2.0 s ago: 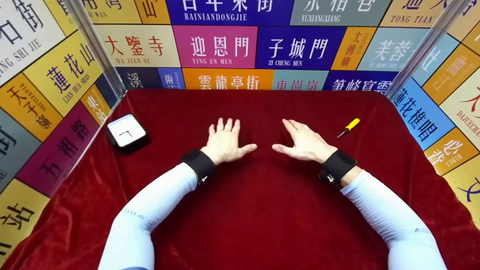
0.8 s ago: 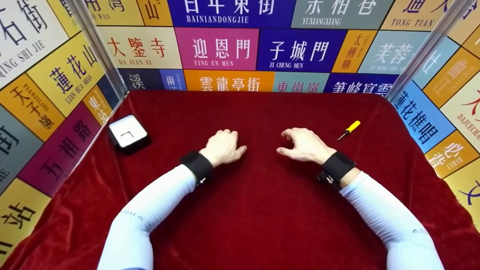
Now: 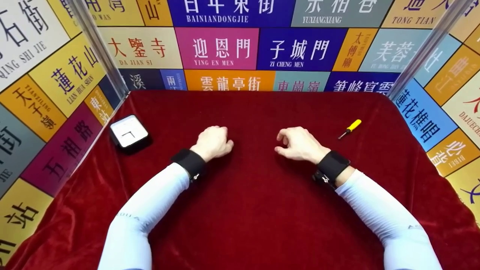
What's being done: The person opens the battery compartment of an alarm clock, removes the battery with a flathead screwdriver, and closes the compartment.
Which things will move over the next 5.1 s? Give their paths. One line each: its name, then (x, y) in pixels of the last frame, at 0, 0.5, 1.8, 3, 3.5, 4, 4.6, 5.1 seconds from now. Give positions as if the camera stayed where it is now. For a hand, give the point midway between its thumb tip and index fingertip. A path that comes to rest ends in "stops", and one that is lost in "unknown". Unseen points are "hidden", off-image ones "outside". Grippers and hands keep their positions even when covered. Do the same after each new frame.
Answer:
left hand: (231, 137) (222, 135) (185, 123) (154, 119) (143, 119) (139, 119) stops
right hand: (282, 142) (276, 141) (260, 141) (246, 146) (243, 146) (235, 147) (232, 149) (230, 148)

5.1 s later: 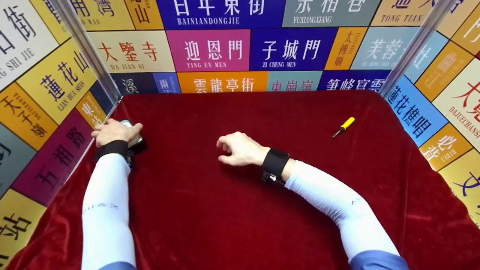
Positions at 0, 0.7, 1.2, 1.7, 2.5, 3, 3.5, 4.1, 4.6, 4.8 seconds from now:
black alarm clock with white face: (125, 135) (130, 132) (139, 130) (159, 127) (190, 123) (208, 122) (216, 123) (226, 124) (235, 129) (238, 131)
left hand: (131, 121) (137, 117) (148, 116) (168, 112) (198, 108) (217, 107) (224, 108) (228, 110) (231, 121) (231, 121)
right hand: (225, 150) (225, 151) (222, 151) (222, 151) (225, 137) (230, 129) (233, 126) (244, 122) (253, 122) (256, 122)

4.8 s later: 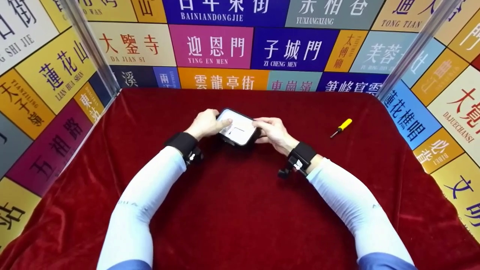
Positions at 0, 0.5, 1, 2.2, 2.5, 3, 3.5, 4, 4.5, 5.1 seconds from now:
black alarm clock with white face: (238, 127) (243, 131) (250, 131) (251, 127) (250, 127) (254, 133) (254, 133) (255, 134) (258, 131) (258, 130)
left hand: (231, 117) (235, 123) (243, 126) (244, 121) (244, 119) (247, 124) (249, 123) (244, 119) (248, 126) (248, 124)
right hand: (256, 119) (261, 120) (270, 119) (270, 132) (265, 141) (267, 136) (270, 132) stops

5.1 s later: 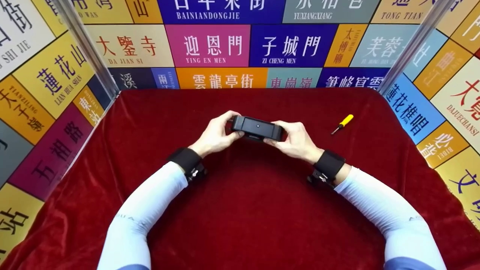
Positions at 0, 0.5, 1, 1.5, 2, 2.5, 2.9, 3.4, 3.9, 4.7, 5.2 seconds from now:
black alarm clock with white face: (257, 129) (257, 131) (259, 134) (259, 134) (258, 133) (257, 133) (259, 135) (260, 137) (263, 141) (264, 144) (264, 145)
small black battery cover: hidden hidden (259, 126) (260, 124) (258, 123) (257, 124) (258, 126) (258, 129) (261, 133) (261, 136) (261, 138)
left hand: (247, 123) (249, 123) (250, 125) (250, 125) (250, 125) (252, 120) (255, 130) (255, 135) (257, 140) (258, 143) (263, 141)
right hand: (270, 131) (272, 131) (274, 123) (274, 120) (272, 131) (271, 131) (272, 133) (272, 135) (276, 139) (276, 142) (276, 144)

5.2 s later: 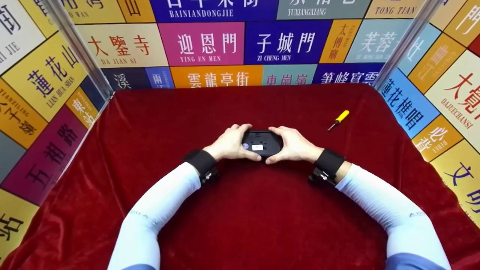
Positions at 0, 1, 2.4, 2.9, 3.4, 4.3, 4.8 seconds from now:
small black battery cover: (258, 136) (257, 136) (259, 137) (258, 135) (261, 133) (272, 126) (281, 124)
right hand: (273, 141) (262, 134) (263, 132) (264, 130) (268, 127) (279, 122) (288, 119)

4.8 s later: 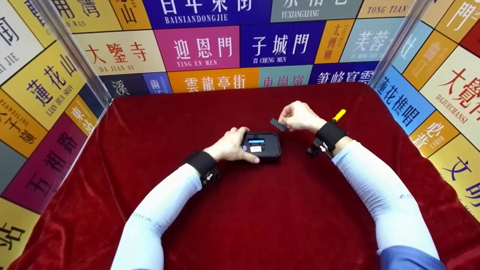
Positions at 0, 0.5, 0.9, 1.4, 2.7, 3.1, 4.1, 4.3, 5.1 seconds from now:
small black battery cover: (278, 124) (290, 120) (299, 119) (305, 123) (307, 129) stops
right hand: (285, 119) (297, 116) (306, 115) (312, 119) (314, 125) (314, 124) (322, 115) (326, 113) (339, 109)

